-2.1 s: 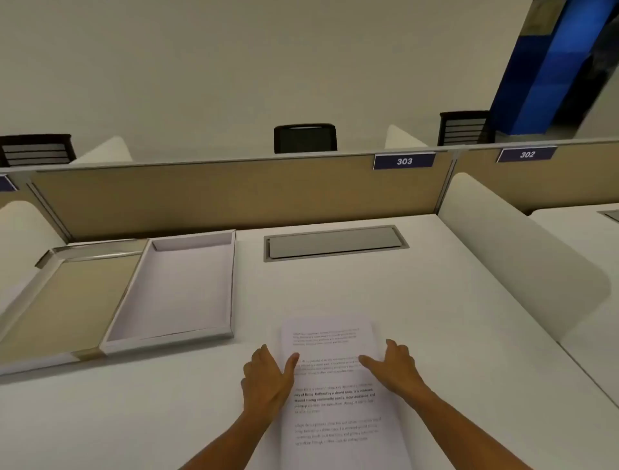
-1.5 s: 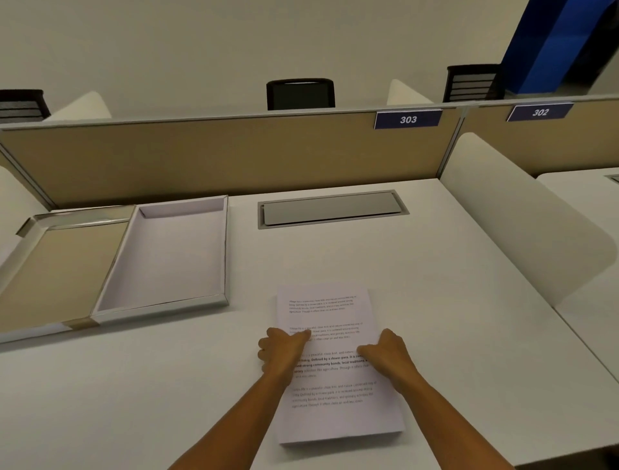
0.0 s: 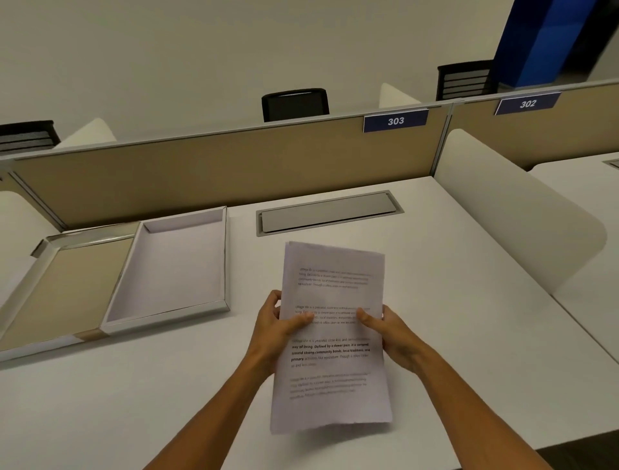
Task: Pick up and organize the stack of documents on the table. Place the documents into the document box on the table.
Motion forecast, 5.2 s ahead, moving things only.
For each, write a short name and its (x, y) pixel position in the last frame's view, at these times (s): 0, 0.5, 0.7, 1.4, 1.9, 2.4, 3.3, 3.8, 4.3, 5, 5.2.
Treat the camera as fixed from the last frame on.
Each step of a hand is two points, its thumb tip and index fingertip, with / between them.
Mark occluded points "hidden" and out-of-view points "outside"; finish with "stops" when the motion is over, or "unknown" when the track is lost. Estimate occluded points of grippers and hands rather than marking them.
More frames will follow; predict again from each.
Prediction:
stack of printed white documents: (332, 335) (315, 301) (314, 303) (313, 300) (311, 301) (311, 299) (316, 302) (308, 294) (274, 300) (185, 269) (170, 263)
left hand: (313, 314)/(295, 299) (287, 295)/(270, 278) (286, 302)/(266, 285) (284, 312)/(267, 292) (278, 306)/(258, 283) (278, 300)/(259, 276) (279, 321)/(267, 302) (275, 308)/(266, 295) (242, 309)/(232, 301) (154, 274)/(146, 269) (144, 267)/(137, 264)
right hand: (356, 307)/(360, 302) (346, 288)/(348, 276) (344, 294)/(347, 279) (346, 300)/(354, 277) (349, 301)/(354, 278) (351, 297)/(352, 277) (361, 308)/(350, 293) (351, 287)/(344, 286) (312, 277)/(307, 289) (222, 246)/(219, 258) (208, 241)/(206, 252)

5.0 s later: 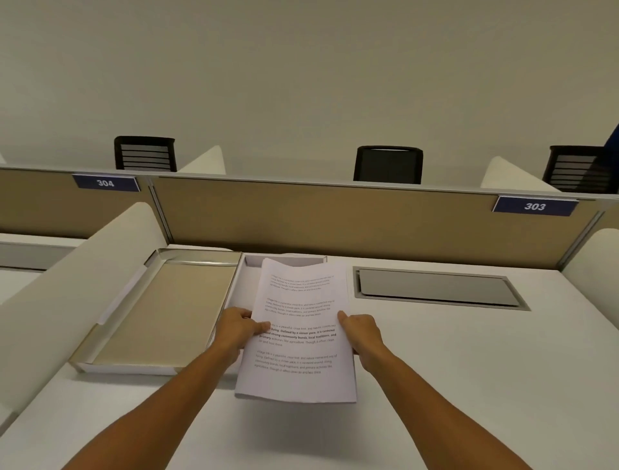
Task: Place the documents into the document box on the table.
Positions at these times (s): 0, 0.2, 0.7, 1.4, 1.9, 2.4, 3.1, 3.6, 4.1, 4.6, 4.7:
stack of printed white documents: (301, 329) (281, 316) (277, 305) (277, 308) (275, 308) (275, 308) (275, 308) (275, 308) (278, 311) stops
left hand: (268, 326)/(261, 319) (254, 313)/(248, 307) (254, 305)/(247, 300) (252, 307)/(245, 306) (245, 299)/(244, 302) (245, 295)/(244, 299) (260, 296)/(251, 289) (267, 352)/(268, 307) (262, 359)/(267, 322) stops
right hand: (340, 312)/(336, 325) (322, 299)/(318, 312) (311, 294)/(313, 303) (311, 298)/(313, 302) (303, 303)/(305, 307) (307, 304)/(309, 306) (302, 301)/(303, 303) (289, 274)/(293, 265) (276, 271)/(289, 267) stops

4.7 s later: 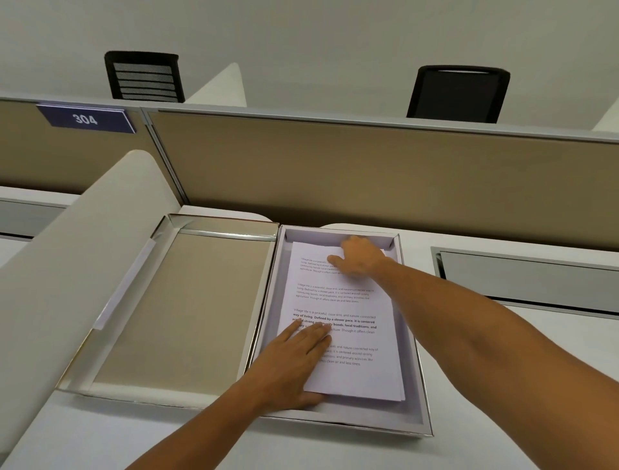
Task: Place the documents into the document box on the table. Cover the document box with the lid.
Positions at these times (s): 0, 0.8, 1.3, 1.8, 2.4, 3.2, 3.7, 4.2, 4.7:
gold-trimmed box lid: (183, 310) (183, 310) (183, 310) (183, 310) (174, 310) (227, 284) (275, 301) (323, 315) (333, 323)
left hand: (325, 393)/(327, 335) (247, 347)/(242, 329) (175, 363)/(170, 350) (144, 394)/(92, 410) (142, 381)/(90, 377) (223, 392)/(158, 371) (202, 386)/(219, 371) (254, 359)/(249, 365) (264, 366)/(251, 354)
right hand: (330, 257)/(346, 251) (313, 288)/(319, 254) (311, 303)/(318, 262) (271, 288)/(280, 246) (237, 309)/(249, 259) (202, 285)/(197, 295) (287, 305)/(288, 288) (410, 355)/(406, 364) (421, 347)/(423, 388)

